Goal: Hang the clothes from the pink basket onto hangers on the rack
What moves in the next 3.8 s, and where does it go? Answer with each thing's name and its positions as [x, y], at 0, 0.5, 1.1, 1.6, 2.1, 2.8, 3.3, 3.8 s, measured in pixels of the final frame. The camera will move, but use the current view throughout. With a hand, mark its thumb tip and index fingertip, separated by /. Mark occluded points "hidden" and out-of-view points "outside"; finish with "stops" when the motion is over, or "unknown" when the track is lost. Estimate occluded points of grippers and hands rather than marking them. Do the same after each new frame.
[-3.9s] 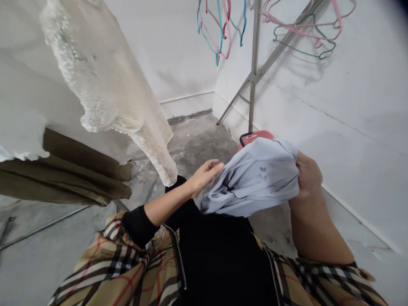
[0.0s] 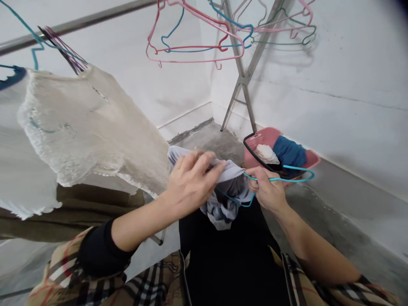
light gray hooded jacket: [220, 194] [210, 186] [204, 189] [215, 191] [215, 186] [236, 170] [200, 126] [187, 116]
turquoise hanger: [250, 183] [242, 160] [230, 165] [222, 169] [215, 168] [216, 134] [87, 6] [91, 43]
left hand: [216, 179]/[227, 165] [194, 163]/[205, 154] [182, 166]/[195, 156] [177, 174]/[188, 167] [179, 178]/[182, 172] [170, 160]/[165, 151] [193, 206]/[193, 196] [194, 210]/[196, 204]
right hand: [256, 168]/[247, 177] [257, 175]/[259, 174] [244, 187]/[242, 184] [257, 176]/[250, 168] [253, 174]/[255, 181] [262, 139]/[267, 152] [149, 18]/[150, 32] [131, 52]/[126, 48]

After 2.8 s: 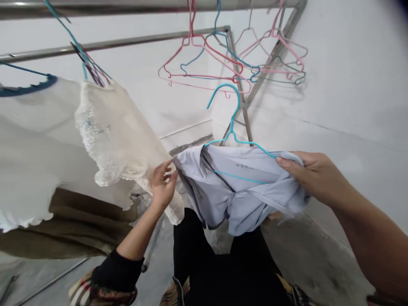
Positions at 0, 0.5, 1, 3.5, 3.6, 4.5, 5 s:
light gray hooded jacket: [237, 187] [180, 140] [163, 132] [171, 124] stops
turquoise hanger: [231, 151] [174, 52] [157, 67] hidden hidden [150, 60] [150, 60]
white short-sleeved top: [264, 173] [264, 173] [264, 173] [263, 156] [267, 150] [258, 181] [221, 196]
left hand: [177, 172]/[173, 163] [190, 223]/[191, 212] [191, 228]/[193, 221] unknown
right hand: [274, 160]/[277, 171] [189, 56]/[190, 66] [161, 74]/[159, 72] [275, 148]/[273, 148] [279, 138]/[278, 136] unknown

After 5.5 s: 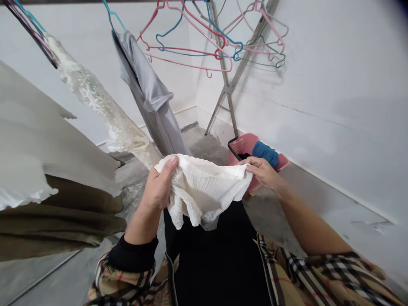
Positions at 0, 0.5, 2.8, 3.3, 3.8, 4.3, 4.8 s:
white short-sleeved top: [204, 187] [217, 185] [213, 184] [180, 202] [185, 208] [181, 205] [186, 194]
light pink hanger: [184, 44] [184, 44] [184, 44] [169, 42] [163, 38] [157, 31] [229, 128]
left hand: [176, 155]/[181, 164] [191, 160]/[192, 161] [180, 166]/[181, 173] [181, 175]/[180, 184] [182, 176]/[182, 184] [180, 175]/[180, 184] [183, 167]/[182, 175]
right hand: [243, 167]/[247, 169] [254, 165]/[248, 165] [232, 135]/[232, 128] [194, 66]/[196, 60] [156, 42]/[160, 49] [165, 37]/[165, 41] [244, 176]/[243, 174]

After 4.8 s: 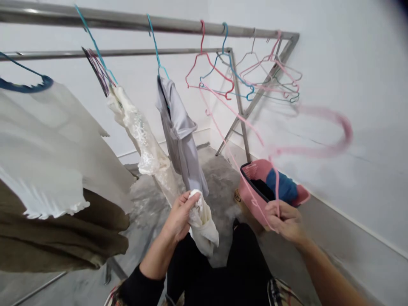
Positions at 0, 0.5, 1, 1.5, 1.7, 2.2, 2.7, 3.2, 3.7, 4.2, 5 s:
white short-sleeved top: [203, 224] [211, 209] [225, 208] [244, 231] [238, 225] [223, 219] [216, 223] [217, 225] [219, 216] [219, 216] [222, 214]
light pink hanger: [249, 157] [274, 232] [262, 228] [252, 212] [245, 214] [232, 205] [240, 204] [233, 207] [214, 201] [202, 200] [210, 198]
left hand: [203, 193]/[200, 200] [213, 185]/[210, 184] [238, 202]/[238, 198] [239, 214]/[247, 208] [233, 212]/[240, 208] [212, 202]/[223, 196] [207, 204]/[220, 196] [198, 208]/[209, 201] [184, 206]/[191, 201] [178, 205]/[181, 201] [185, 207]/[188, 203]
right hand: [265, 211]/[264, 208] [289, 242]/[280, 241] [267, 230]/[258, 234] [258, 217]/[253, 222] [257, 213]/[253, 208] [266, 212]/[267, 211] [245, 212]/[239, 212] [242, 213]/[242, 214] [262, 201]/[260, 200] [281, 201]/[284, 201] [274, 206]/[271, 210]

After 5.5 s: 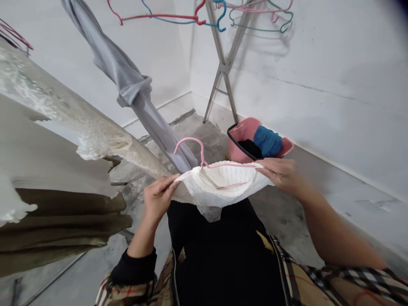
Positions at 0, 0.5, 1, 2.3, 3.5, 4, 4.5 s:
white short-sleeved top: [217, 185] [215, 181] [226, 183] hidden [179, 62] stops
light pink hanger: [205, 172] [223, 164] [210, 173] hidden outside stops
red hanger: [156, 13] [156, 13] [156, 13] [156, 13] outside outside [241, 95]
left hand: [178, 180]/[181, 177] [151, 173]/[151, 171] [195, 175]/[197, 171] [183, 198]/[179, 191] [183, 199]/[183, 193] [183, 199]/[183, 194] [189, 195]/[191, 191]
right hand: [257, 169]/[250, 167] [273, 167]/[265, 164] [265, 174]/[256, 171] unknown

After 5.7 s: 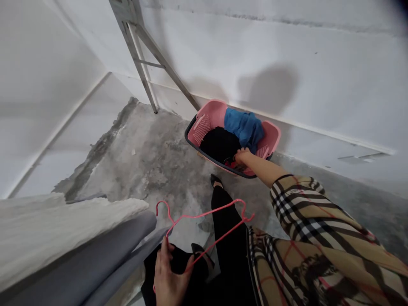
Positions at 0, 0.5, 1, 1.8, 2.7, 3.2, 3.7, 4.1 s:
red hanger: [199, 234] [206, 232] [220, 234] hidden hidden [287, 90] [277, 147] [286, 167]
red patterned garment: hidden [232, 154] outside hidden hidden hidden outside outside
left hand: [189, 253]/[164, 236] [192, 252]/[166, 233] outside unknown

